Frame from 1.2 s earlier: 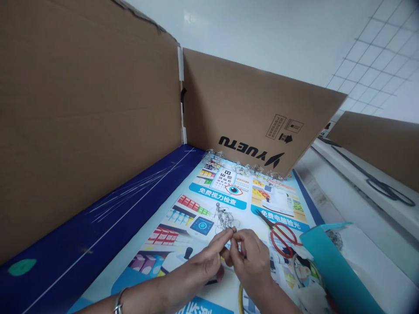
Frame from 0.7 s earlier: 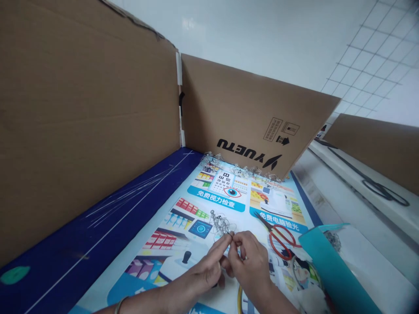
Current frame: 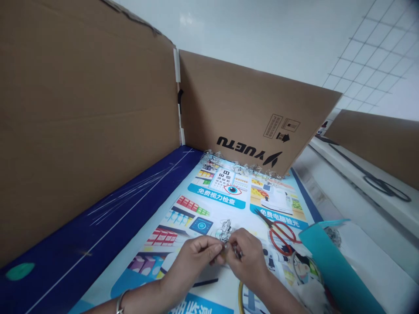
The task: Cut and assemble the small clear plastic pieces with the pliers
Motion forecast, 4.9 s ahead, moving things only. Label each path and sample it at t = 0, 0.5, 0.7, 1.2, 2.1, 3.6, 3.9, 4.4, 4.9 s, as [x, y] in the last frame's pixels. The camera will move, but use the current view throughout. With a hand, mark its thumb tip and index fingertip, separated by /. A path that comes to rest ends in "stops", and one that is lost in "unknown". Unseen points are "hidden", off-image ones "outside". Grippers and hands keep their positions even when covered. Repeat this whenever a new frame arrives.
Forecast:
small clear silvery wire-like assembly: [225, 234] [226, 241] [225, 243] [222, 250] [214, 257] [220, 246] [223, 253] [213, 250] [234, 242]
left hand: [222, 244]/[224, 253] [223, 259]/[216, 278] [222, 300]/outside [223, 255]/[218, 271] [209, 260]/[218, 255] [215, 251]/[222, 238] [217, 255]/[231, 247] [214, 252]/[219, 242] [234, 238]/[233, 231]
right hand: [234, 245]/[232, 247] [229, 256]/[221, 241] [229, 255]/[220, 244] [225, 258]/[219, 253] [233, 243]/[226, 246] [233, 239]/[229, 241] [233, 240]/[232, 244] [226, 246]/[222, 243] [247, 233]/[246, 230]

